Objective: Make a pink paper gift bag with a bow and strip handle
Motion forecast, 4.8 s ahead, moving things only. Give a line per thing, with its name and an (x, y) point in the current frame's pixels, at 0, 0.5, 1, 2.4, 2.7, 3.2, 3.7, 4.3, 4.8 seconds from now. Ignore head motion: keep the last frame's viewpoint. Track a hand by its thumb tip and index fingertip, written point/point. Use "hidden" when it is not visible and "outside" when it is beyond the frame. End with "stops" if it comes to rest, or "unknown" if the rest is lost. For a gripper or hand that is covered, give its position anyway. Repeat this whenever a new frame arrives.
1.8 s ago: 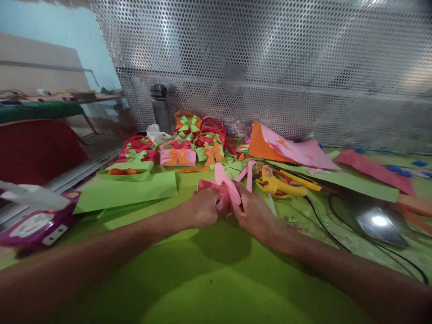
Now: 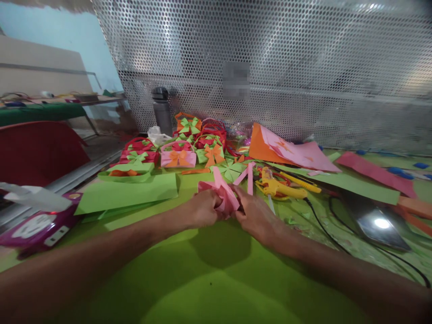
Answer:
left hand: (226, 219)/(214, 217) (216, 221)/(213, 221) unknown
right hand: (238, 211)/(227, 185) (237, 210)/(227, 194) (235, 204)/(237, 213) (237, 205)/(228, 203) (238, 206)/(227, 204) (236, 206)/(235, 210) (238, 209)/(235, 210) (234, 212)/(231, 210) (237, 212)/(235, 210)

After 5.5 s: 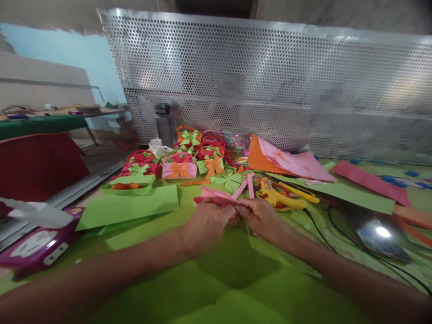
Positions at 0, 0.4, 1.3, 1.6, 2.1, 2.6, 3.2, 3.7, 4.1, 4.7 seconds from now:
pink paper bag: (218, 197) (220, 198) (229, 189) (229, 194) (228, 198) (232, 197) (233, 198) (233, 199) (232, 197) (229, 199)
left hand: (224, 218)/(232, 223) (235, 222)/(240, 219) (212, 183)/(219, 185) (216, 189)/(224, 187) (216, 189)/(223, 189) (223, 202)/(224, 190) (222, 198)/(227, 190) (217, 190)/(224, 191) (226, 203)/(218, 181) (223, 202)/(216, 182)
right hand: (237, 207)/(239, 220) (242, 204)/(245, 217) (245, 188)/(248, 197) (245, 191)/(248, 202) (245, 192)/(252, 204) (247, 195)/(246, 202) (246, 192)/(246, 201) (245, 190)/(245, 202) (247, 193)/(256, 204) (245, 196)/(248, 205)

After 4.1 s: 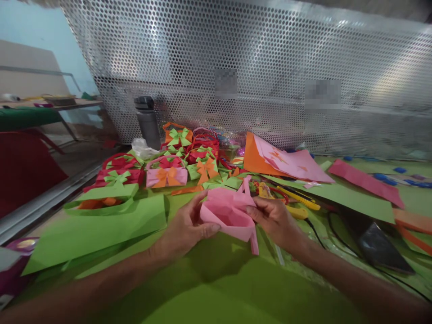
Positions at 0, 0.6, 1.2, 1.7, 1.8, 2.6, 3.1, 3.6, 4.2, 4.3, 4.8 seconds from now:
pink paper bag: (228, 213) (225, 215) (225, 213) (219, 218) (216, 214) (215, 206) (209, 201) (206, 203) (203, 199) stops
yellow hot glue gun: (288, 209) (288, 209) (288, 209) (288, 209) (288, 209) (287, 212) (275, 208) (273, 202) (287, 229) (290, 239) (282, 234)
left hand: (222, 224)/(212, 192) (218, 221)/(210, 194) (229, 250)/(231, 225) (223, 239)/(222, 239) (221, 232)/(219, 235) (213, 218)/(216, 220) (216, 218)/(216, 206) (213, 216)/(218, 210) (210, 214)/(214, 220) (208, 212)/(212, 217) (204, 214)/(214, 214)
right hand: (246, 208)/(256, 221) (244, 212)/(247, 222) (238, 212)/(246, 222) (256, 198)/(250, 193) (261, 200)/(252, 194) (279, 192)/(277, 191) (281, 212)/(279, 205) (283, 200)/(278, 194) (273, 234)/(261, 220) (272, 259)/(261, 239) (280, 261)/(269, 254)

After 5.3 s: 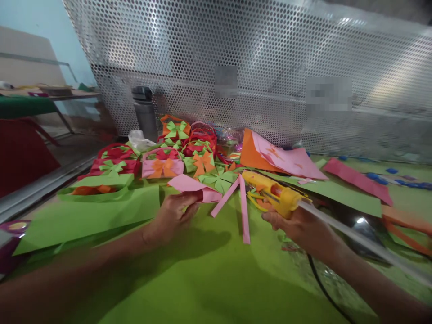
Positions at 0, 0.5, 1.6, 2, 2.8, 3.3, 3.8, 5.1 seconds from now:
pink paper bag: (196, 189) (195, 188) (198, 188) (191, 180) (190, 185) (187, 182) (176, 168) (182, 173)
yellow hot glue gun: (273, 193) (256, 190) (250, 180) (258, 173) (240, 203) (247, 205) (241, 215) (236, 218)
pink paper strip: (244, 209) (244, 209) (239, 208) (240, 210) (223, 264) (210, 263) (194, 254) (198, 264)
left hand: (199, 202)/(203, 207) (199, 199)/(200, 205) (197, 200)/(189, 200) (192, 198)/(193, 202) (212, 198)/(212, 199) (202, 188)/(203, 197) (193, 183)/(186, 201) (194, 188)/(182, 207)
right hand: (264, 211)/(269, 212) (256, 202)/(255, 182) (246, 197)/(246, 187) (246, 195)/(249, 193) (229, 224)/(231, 223) (229, 225)/(231, 228) (228, 235)/(233, 234) (230, 237)/(236, 236)

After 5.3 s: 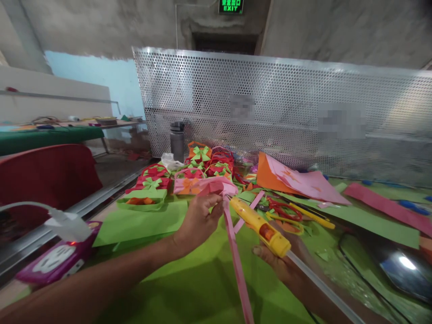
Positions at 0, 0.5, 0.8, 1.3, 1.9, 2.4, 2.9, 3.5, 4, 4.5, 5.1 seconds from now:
pink paper bag: (216, 188) (216, 188) (216, 188) (217, 189) (217, 189) (215, 186) (213, 185) (223, 196) (239, 211) (243, 218) (241, 215)
yellow hot glue gun: (261, 229) (259, 229) (260, 228) (259, 228) (259, 227) (261, 222) (276, 203) (275, 210) (281, 202) stops
pink paper strip: (237, 258) (236, 258) (235, 258) (235, 256) (234, 256) (232, 255) (238, 236) (248, 249) (274, 265) (335, 256) (367, 239)
left hand: (225, 201)/(218, 216) (225, 202)/(217, 217) (225, 202)/(219, 216) (225, 203)/(220, 216) (225, 203)/(219, 217) (224, 200)/(217, 216) (224, 193)/(223, 199) (230, 202)/(230, 204) (245, 211)/(249, 213) (256, 226)/(259, 225) (240, 230)/(236, 236)
right hand: (257, 243)/(262, 244) (255, 248)/(261, 248) (259, 247)/(261, 246) (258, 245)/(262, 246) (256, 247)/(263, 247) (259, 239)/(264, 240) (279, 205)/(278, 188) (288, 222)/(275, 208) (244, 252)/(250, 244) (262, 228)/(260, 229) (282, 209)/(283, 213)

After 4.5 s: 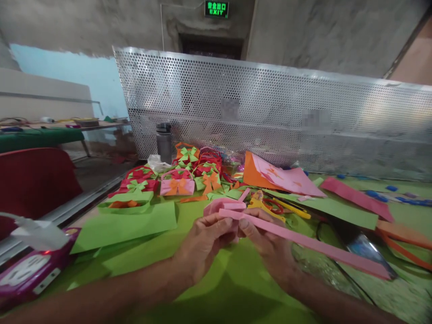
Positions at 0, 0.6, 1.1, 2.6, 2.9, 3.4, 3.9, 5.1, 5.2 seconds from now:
pink paper strip: (300, 239) (324, 223) (322, 198) (325, 204) (322, 192) (323, 196) (323, 200) stops
left hand: (236, 220)/(239, 219) (223, 226)/(219, 231) (230, 228)/(218, 223) (234, 230)/(238, 229) (234, 230)/(239, 227) (234, 229)/(239, 228) (237, 228)/(236, 238) (242, 225)/(242, 236) (242, 226)/(242, 236)
right hand: (240, 221)/(239, 222) (258, 203)/(259, 206) (253, 205)/(253, 208) (253, 210)/(252, 211) (250, 212)/(247, 218) (250, 215)/(249, 222) (246, 217)/(245, 221) (244, 214)/(241, 219) (244, 214)/(242, 219)

